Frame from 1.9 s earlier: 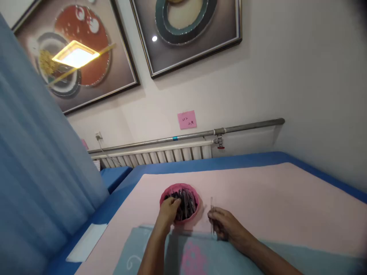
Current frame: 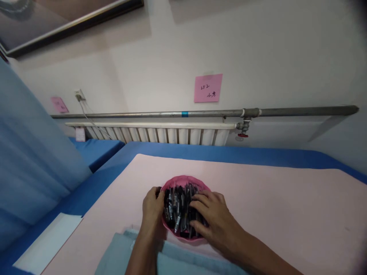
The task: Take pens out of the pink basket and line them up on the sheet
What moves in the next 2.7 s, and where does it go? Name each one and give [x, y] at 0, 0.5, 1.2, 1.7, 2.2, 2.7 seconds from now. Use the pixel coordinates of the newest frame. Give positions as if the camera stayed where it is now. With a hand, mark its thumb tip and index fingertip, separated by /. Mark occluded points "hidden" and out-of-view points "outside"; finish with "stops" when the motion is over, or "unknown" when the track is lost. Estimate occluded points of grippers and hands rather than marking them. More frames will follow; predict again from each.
right hand: [195, 220]/[188, 208] [200, 210]/[191, 199] [188, 227]/[179, 208] [199, 224]/[189, 213] [212, 192]/[206, 186] [206, 188]/[201, 183]

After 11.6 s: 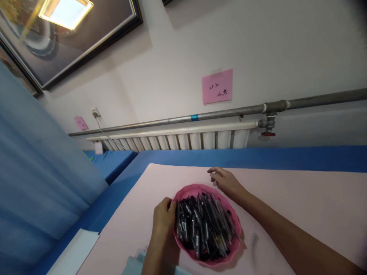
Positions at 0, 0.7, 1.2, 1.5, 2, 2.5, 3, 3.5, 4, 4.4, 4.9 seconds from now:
pink basket of pens: [206, 225] [195, 209] [195, 209] [195, 209] [195, 209] [195, 209] [195, 210] [196, 209] [196, 210] [199, 212] [222, 227]
left hand: [175, 199]/[176, 207] [169, 195]/[171, 203] [170, 197]/[170, 202] [170, 197]/[171, 203] [171, 197]/[170, 202] [171, 196]/[171, 202] [171, 196]/[171, 202] [170, 196]/[171, 201] [171, 194]/[171, 201] [172, 196]/[173, 202] [186, 201]/[191, 209]
right hand: [212, 174]/[208, 174] [206, 180]/[205, 185] [205, 179]/[205, 186] [206, 179]/[204, 186] [205, 178]/[202, 185] [205, 179]/[206, 187] [205, 179]/[206, 187] [205, 178]/[206, 187] [205, 178]/[206, 187] [208, 179]/[211, 187] [237, 198]/[245, 212]

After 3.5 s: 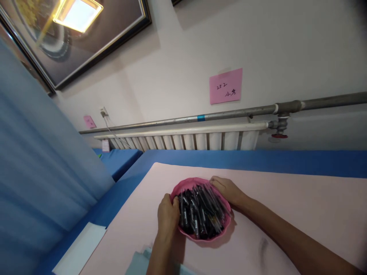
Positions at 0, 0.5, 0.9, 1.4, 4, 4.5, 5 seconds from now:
pink basket of pens: [201, 210] [201, 210] [204, 213] [227, 232] [207, 229] [209, 229] [221, 249]
left hand: [175, 195]/[176, 201] [176, 194]/[176, 200] [176, 195]/[178, 202] [191, 202]/[196, 210] [182, 214]/[183, 212] stops
right hand: [211, 179]/[212, 188] [211, 179]/[212, 188] [214, 180]/[217, 189] [244, 201]/[253, 216] unknown

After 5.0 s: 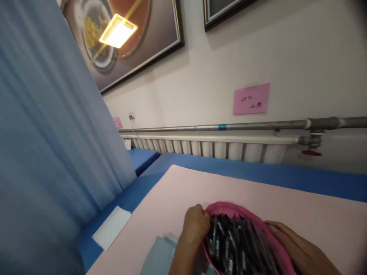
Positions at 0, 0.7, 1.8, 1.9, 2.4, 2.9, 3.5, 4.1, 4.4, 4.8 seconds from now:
pink basket of pens: [244, 244] [249, 254] stops
left hand: [204, 212]/[204, 213] [214, 212]/[210, 218] [210, 210]/[207, 215] [209, 210]/[207, 213] [218, 212]/[218, 206] [225, 225]/[221, 211] [222, 231]/[221, 214] [223, 222]/[220, 209] [221, 221]/[220, 217] [218, 224]/[221, 222]

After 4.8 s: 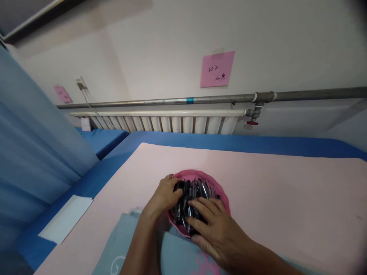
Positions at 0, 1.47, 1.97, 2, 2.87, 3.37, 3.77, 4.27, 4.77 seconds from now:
left hand: [179, 189]/[182, 186] [180, 194]/[179, 177] [154, 179]/[153, 174] [154, 181]/[153, 176] [164, 204]/[166, 197] [164, 205]/[165, 197] [164, 206]/[166, 197] [165, 204]/[167, 197] [164, 201]/[165, 196]
right hand: [193, 235]/[186, 220] [209, 211]/[200, 195] [230, 182]/[221, 175] [230, 181]/[221, 175] [250, 192]/[237, 189] [248, 207]/[239, 205] [249, 211]/[239, 209] [241, 216]/[227, 200] [237, 206]/[226, 194]

